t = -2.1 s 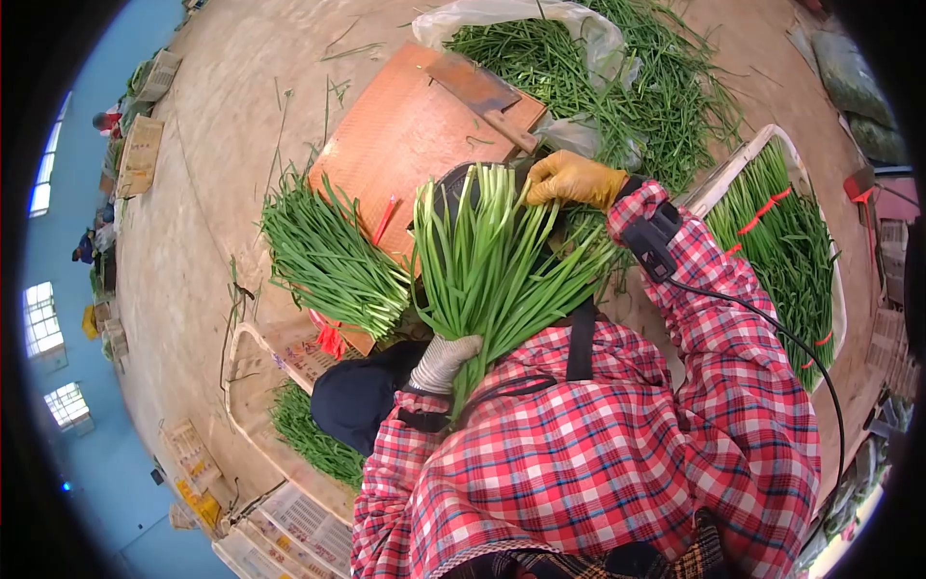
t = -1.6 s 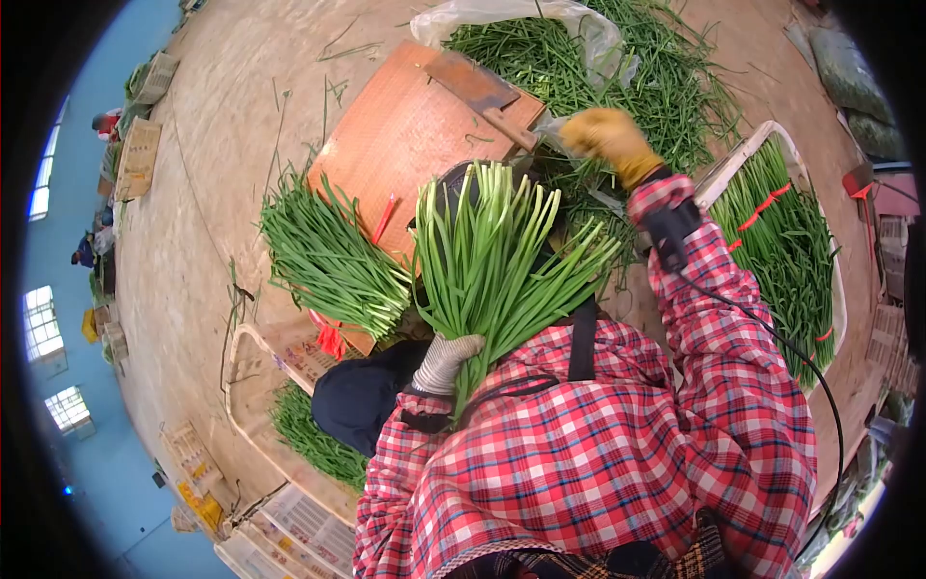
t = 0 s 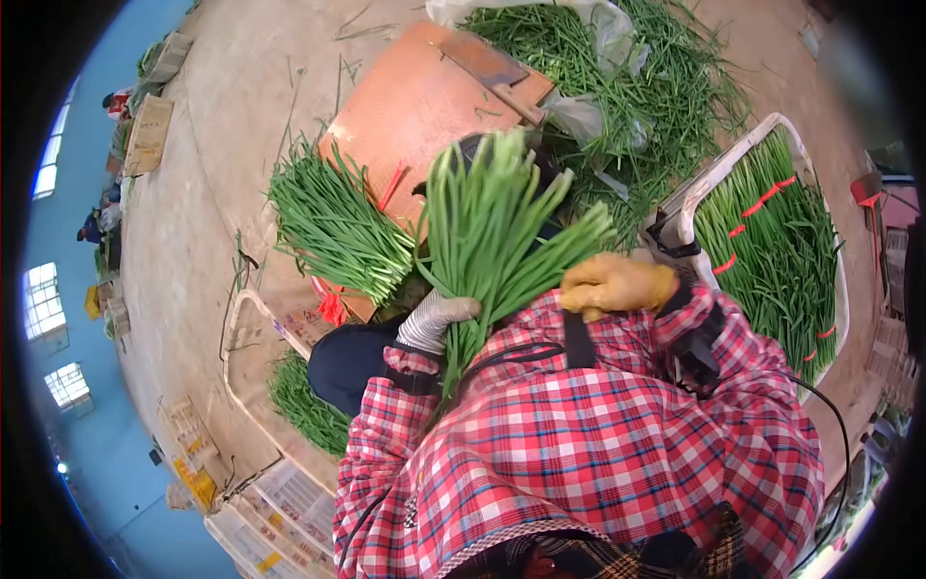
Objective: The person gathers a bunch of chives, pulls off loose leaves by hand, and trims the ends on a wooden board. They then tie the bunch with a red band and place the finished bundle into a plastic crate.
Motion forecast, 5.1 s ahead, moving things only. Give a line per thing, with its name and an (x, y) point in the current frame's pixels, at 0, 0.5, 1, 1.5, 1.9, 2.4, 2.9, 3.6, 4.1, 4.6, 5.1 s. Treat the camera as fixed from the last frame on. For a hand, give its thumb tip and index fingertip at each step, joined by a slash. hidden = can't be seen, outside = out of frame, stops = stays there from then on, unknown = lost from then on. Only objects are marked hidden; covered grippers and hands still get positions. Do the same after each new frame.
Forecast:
bunch of green chives: (485, 246) (545, 116) (471, 189) (449, 207) (426, 221) (494, 227) (483, 224) (496, 250) (542, 154) outside (525, 56)
left hand: (474, 308)/(483, 273) (479, 189)/(477, 141) (359, 219)/(366, 201) (436, 260)/(476, 222) (425, 281)/(453, 258) (488, 289)/(503, 249) (492, 295)/(508, 246) (509, 281)/(490, 224) (503, 290)/(516, 262) (505, 289)/(527, 300) (449, 132)/(515, 107)
right hand: (568, 304)/(572, 312) (481, 210)/(443, 182) (456, 256)/(425, 226) (449, 296)/(424, 296) (509, 249)/(504, 267) (604, 82)/(587, 86) (562, 195)/(530, 125) (503, 189)/(469, 134) (555, 24)/outside unknown

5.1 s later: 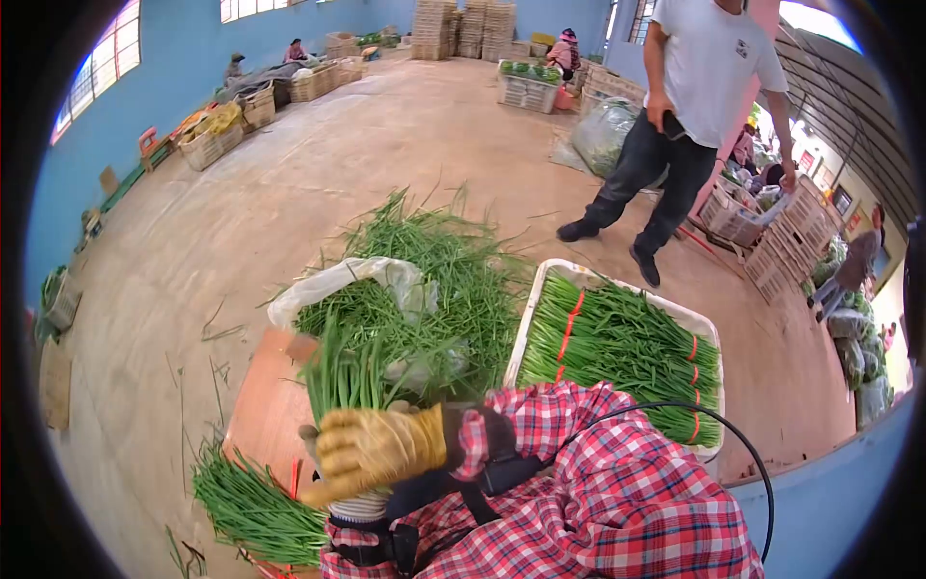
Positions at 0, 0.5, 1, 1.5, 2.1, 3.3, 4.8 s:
bunch of green chives: (347, 384) (108, 474) (123, 501) (196, 443) (342, 441) (331, 456) (332, 471)
left hand: (326, 441)/(356, 408) (155, 498)/(157, 466) (164, 494)/(145, 449) (284, 479)/(290, 456) (387, 529)/(375, 511) (393, 542)/(387, 529) (398, 547)/(390, 530)
right hand: (351, 482)/(307, 496) (291, 550)/(258, 564) (288, 425)/(268, 419) (289, 455)/(273, 425) (373, 420)/(353, 405) (341, 437)/(355, 426) (356, 476)/(346, 475)

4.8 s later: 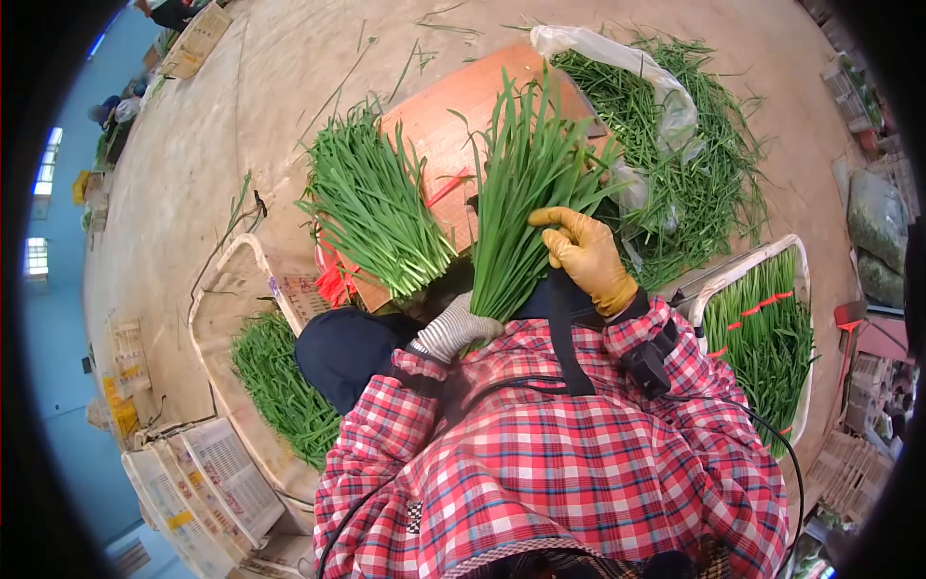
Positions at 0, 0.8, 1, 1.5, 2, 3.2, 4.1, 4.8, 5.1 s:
bunch of green chives: (521, 210) (523, 213) (524, 212) (524, 209) (513, 212) (496, 214) (471, 210) (454, 208) (458, 207)
left hand: (503, 334)/(511, 311) (507, 336)/(514, 312) (509, 337)/(515, 314) (507, 335)/(511, 311) (512, 334)/(515, 309) (492, 336)/(500, 303) (482, 304)/(504, 278) (484, 306)/(499, 271) (490, 310)/(496, 291)
right hand: (548, 236)/(536, 226) (582, 183)/(582, 184) (565, 207)/(570, 200) (743, 162)/(722, 142) (620, 173)/(618, 163) (602, 167)/(590, 144) (680, 256)/(672, 251) (525, 316)/(524, 305) (629, 115)/(614, 95)

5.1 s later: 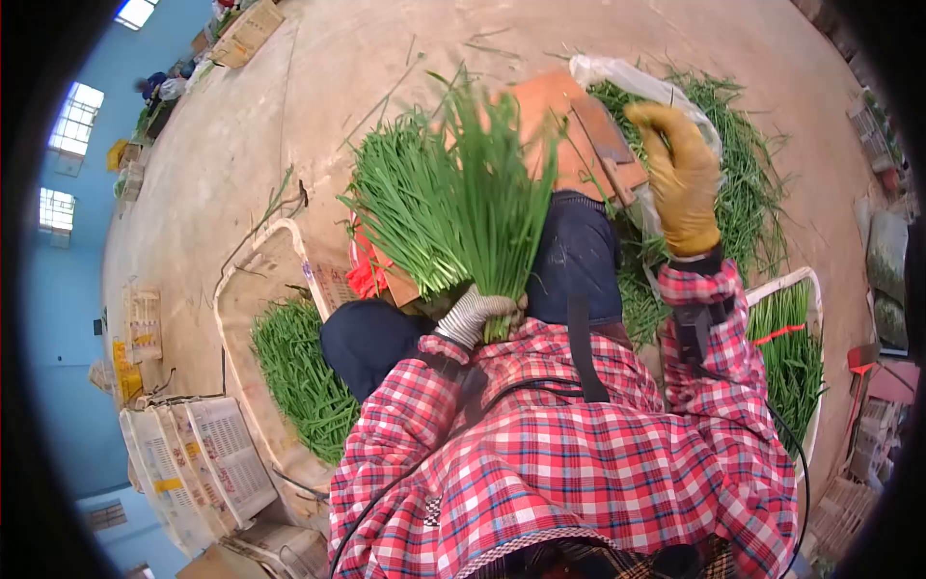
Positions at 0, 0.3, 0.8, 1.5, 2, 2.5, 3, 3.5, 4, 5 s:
bunch of green chives: (495, 210) (513, 202) (538, 205) (564, 214) (568, 220) (577, 218) (580, 221) (575, 227) (566, 227) (643, 175)
left hand: (515, 306)/(522, 292) (532, 317)/(537, 297) (531, 332)/(539, 308) (528, 329)/(534, 313) (531, 330)/(537, 315) (530, 331)/(537, 310) (528, 331)/(533, 314) (525, 336)/(535, 319) (523, 333)/(535, 317) (539, 239)/(542, 169)
right hand: (646, 132)/(634, 114) (348, 405)/(315, 412) (629, 200)/(625, 182) (660, 188)/(648, 175) (627, 170)/(621, 163) (709, 133)/(705, 93) (644, 190)/(633, 161) (636, 169)/(631, 163) (643, 228)/(630, 203) (592, 187)/(575, 177)

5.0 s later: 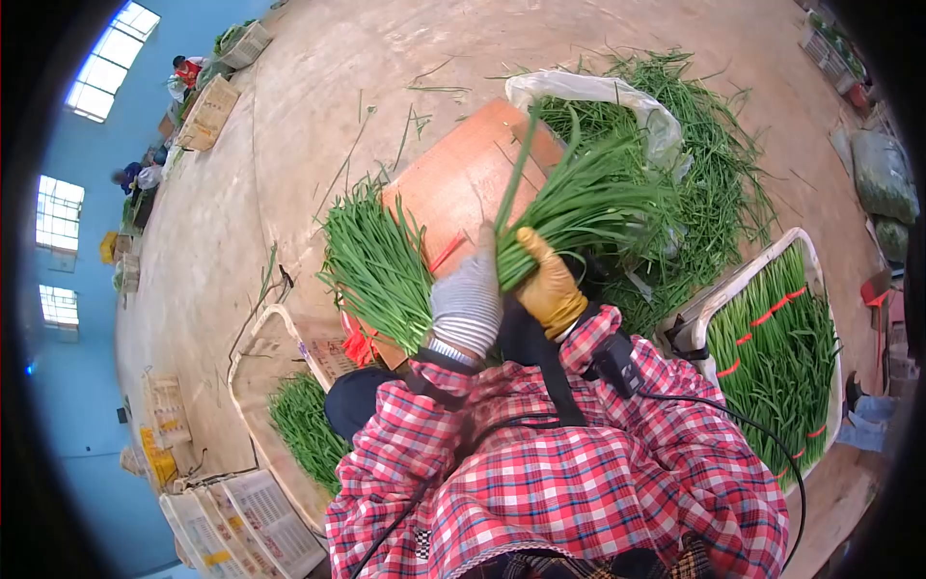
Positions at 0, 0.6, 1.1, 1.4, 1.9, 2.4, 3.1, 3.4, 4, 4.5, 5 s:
bunch of green chives: (579, 203) (522, 227) (520, 269) (520, 285) (525, 276) (531, 268) (520, 280) (513, 274) (496, 263) (495, 264) (509, 260)
left hand: (490, 294)/(476, 225) (502, 333)/(531, 316) (496, 374)/(505, 358) (497, 375)/(504, 363) (504, 379)/(509, 358) (509, 375)/(513, 353) (500, 371)/(509, 361) (500, 366)/(511, 358) (508, 353)/(512, 341) (500, 345)/(510, 344) (504, 368)/(511, 357)
right hand: (526, 233)/(509, 226) (497, 262)/(489, 259) (577, 242)/(570, 218) (659, 216)/(654, 198) (598, 201)/(587, 193) (584, 181)/(577, 193) (812, 113)/(802, 106) (566, 254)/(556, 254) (511, 311)/(511, 313) (516, 347)/(500, 335) (605, 176)/(594, 163)

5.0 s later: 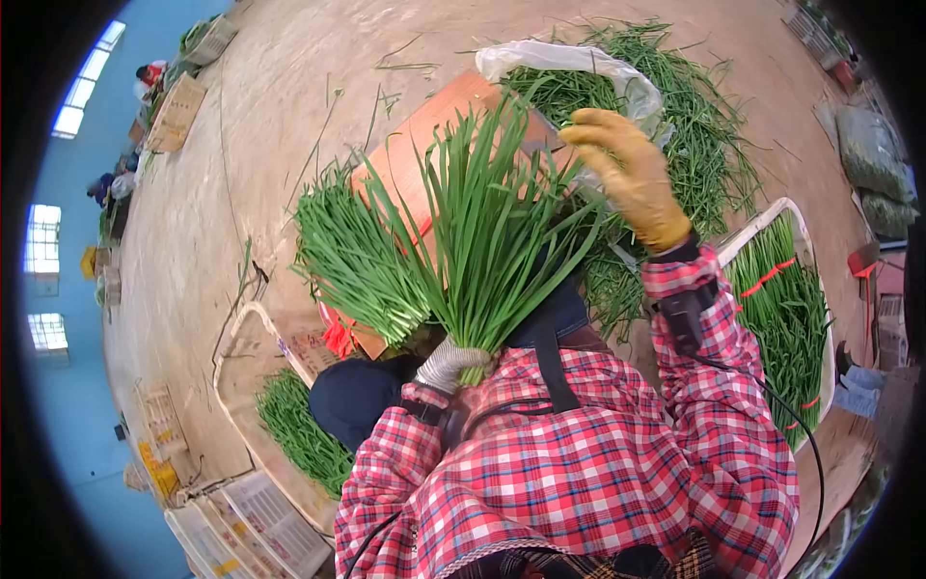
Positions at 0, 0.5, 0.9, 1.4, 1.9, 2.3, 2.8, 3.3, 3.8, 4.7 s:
bunch of green chives: (488, 239) (492, 240) (492, 243) (510, 252) (511, 254) (507, 261) (510, 259) (501, 268) (499, 276) (506, 264)
left hand: (489, 354)/(496, 341) (491, 356)/(499, 341) (491, 351)/(496, 335) (506, 348)/(501, 327) (498, 353)/(503, 329) (481, 362)/(485, 343) (484, 363)/(487, 344) (480, 366)/(486, 345) stops
right hand: (590, 144)/(577, 131) (564, 199)/(551, 185) (574, 204)/(569, 195) (606, 249)/(582, 224) (611, 183)/(593, 162) (796, 49)/(795, 38) (566, 187)/(558, 168) (538, 221)/(540, 215) (513, 199)/(495, 186) (635, 112)/(627, 83)

